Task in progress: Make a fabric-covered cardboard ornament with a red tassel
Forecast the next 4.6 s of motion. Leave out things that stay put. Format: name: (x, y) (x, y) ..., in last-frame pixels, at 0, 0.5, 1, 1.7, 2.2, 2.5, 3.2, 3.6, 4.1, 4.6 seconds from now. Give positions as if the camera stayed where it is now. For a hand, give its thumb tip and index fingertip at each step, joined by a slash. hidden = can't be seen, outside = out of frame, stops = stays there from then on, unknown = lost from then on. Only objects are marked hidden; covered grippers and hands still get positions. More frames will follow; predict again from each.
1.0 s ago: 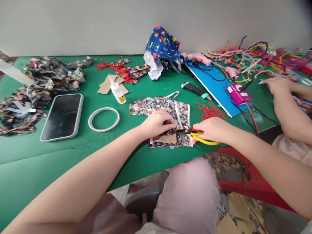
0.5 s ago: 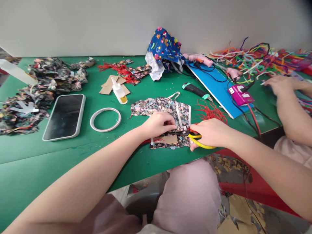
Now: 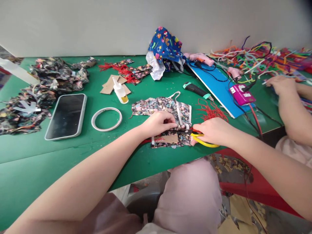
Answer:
scissors with yellow and red handles: (195, 135) (194, 135) (192, 134) (188, 133) (188, 134) (184, 133) (183, 134) (182, 135) (180, 135) (178, 135)
right hand: (191, 142)/(200, 132) (190, 147)/(194, 128) (188, 138)/(195, 129) (184, 137)/(189, 127) (183, 144)/(188, 127) (180, 140)/(186, 127) (178, 145)/(182, 127) (179, 133)/(185, 129) (174, 147)/(181, 127) (174, 136)/(181, 130)

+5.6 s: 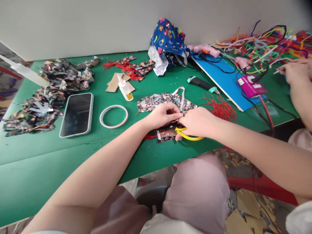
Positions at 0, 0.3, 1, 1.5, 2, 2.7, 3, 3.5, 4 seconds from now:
scissors with yellow and red handles: (181, 130) (181, 130) (180, 129) (181, 128) (208, 129) (195, 117) (203, 121) stops
fabric-backed cardboard ornament with red tassel: (170, 134) (170, 134) (170, 134) (170, 134) (170, 134) (170, 134) (163, 136) (160, 142) (149, 144)
left hand: (183, 116)/(179, 118) (183, 116)/(179, 117) (183, 115)/(179, 117) (178, 106)/(174, 109) (172, 93)/(169, 97) (151, 143)/(150, 133) (148, 141)/(149, 141) (148, 145)/(148, 144) (143, 158)/(141, 124)
right hand: (175, 131)/(185, 124) (176, 130)/(183, 125) (176, 128)/(184, 125) (174, 135)/(184, 123) (203, 137)/(212, 126) (189, 120)/(190, 116) (166, 143)/(161, 129) (163, 148)/(158, 133) (154, 148)/(149, 131)

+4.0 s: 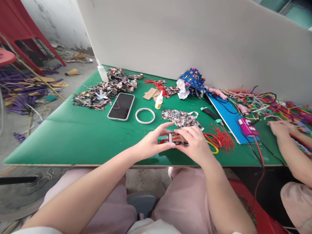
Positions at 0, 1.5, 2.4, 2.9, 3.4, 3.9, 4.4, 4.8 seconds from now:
fabric-backed cardboard ornament with red tassel: (175, 138) (147, 137) (147, 137) (147, 137) (147, 137) (152, 135) stops
small white glue bottle with yellow label: (159, 101) (147, 108) (123, 120) (143, 134) (156, 126) (147, 134) (141, 137) (141, 145)
left hand: (173, 144)/(174, 124) (139, 111)/(144, 108) (127, 108)/(131, 106) (143, 118)/(152, 124) (140, 139)/(142, 140) (152, 148)/(149, 123) (145, 143)/(148, 134) (150, 155)/(149, 144)
right hand: (175, 144)/(175, 131) (152, 116)/(138, 104) (149, 129)/(144, 122) (142, 136)/(137, 126) (149, 128)/(152, 126) (137, 140)/(138, 130) (147, 135)/(145, 133) (147, 137)/(146, 134)

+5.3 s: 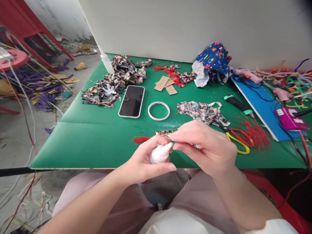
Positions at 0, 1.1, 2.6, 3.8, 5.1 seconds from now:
small white glue bottle with yellow label: (160, 154) (161, 152) (162, 155) (158, 150) (159, 145)
left hand: (172, 169)/(167, 152) (174, 167)/(168, 152) (175, 169)/(169, 154) (162, 143)/(162, 140) (160, 141)/(160, 138)
right hand: (178, 146)/(171, 141) (180, 141)/(176, 140) (184, 141)/(180, 141) (179, 150)/(178, 151) (183, 145)/(181, 147)

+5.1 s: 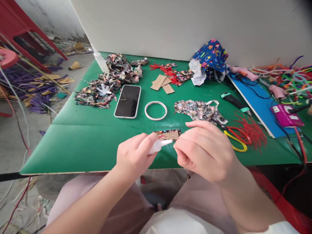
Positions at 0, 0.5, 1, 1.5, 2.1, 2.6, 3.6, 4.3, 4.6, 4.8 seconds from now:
left hand: (157, 141)/(157, 139) (156, 144)/(160, 136) (156, 142)/(158, 140) (157, 142)/(160, 138) (161, 143)/(161, 139) (162, 143)/(161, 139) (166, 148)/(164, 140) (167, 148)/(165, 139) (168, 148)/(167, 140) (168, 150)/(167, 141)
right hand: (180, 146)/(177, 148) (179, 142)/(174, 141) (179, 141)/(175, 139) (181, 139)/(173, 136) (181, 134)/(177, 137) (180, 139)/(174, 137) (182, 135)/(181, 137) (182, 138)/(177, 138) (182, 137)/(178, 137) (184, 135)/(180, 136)

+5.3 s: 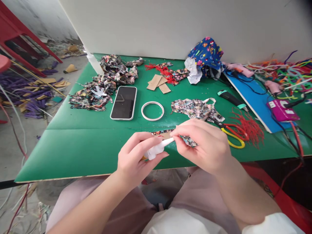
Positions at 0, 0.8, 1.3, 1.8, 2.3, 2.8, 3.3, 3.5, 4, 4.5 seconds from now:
fabric-backed cardboard ornament with red tassel: (164, 135) (164, 135) (155, 137) stops
small white glue bottle with yellow label: (155, 150) (140, 158) (151, 161) (153, 162) stops
left hand: (164, 151)/(163, 142) (144, 153)/(146, 153) (149, 156)/(150, 158) (151, 156)/(151, 158) stops
right hand: (178, 137)/(173, 138) (175, 114)/(174, 115) (154, 138)/(153, 140) (153, 139)/(153, 142) (154, 139)/(152, 140) (154, 136)/(154, 140) (153, 139)/(154, 142) stops

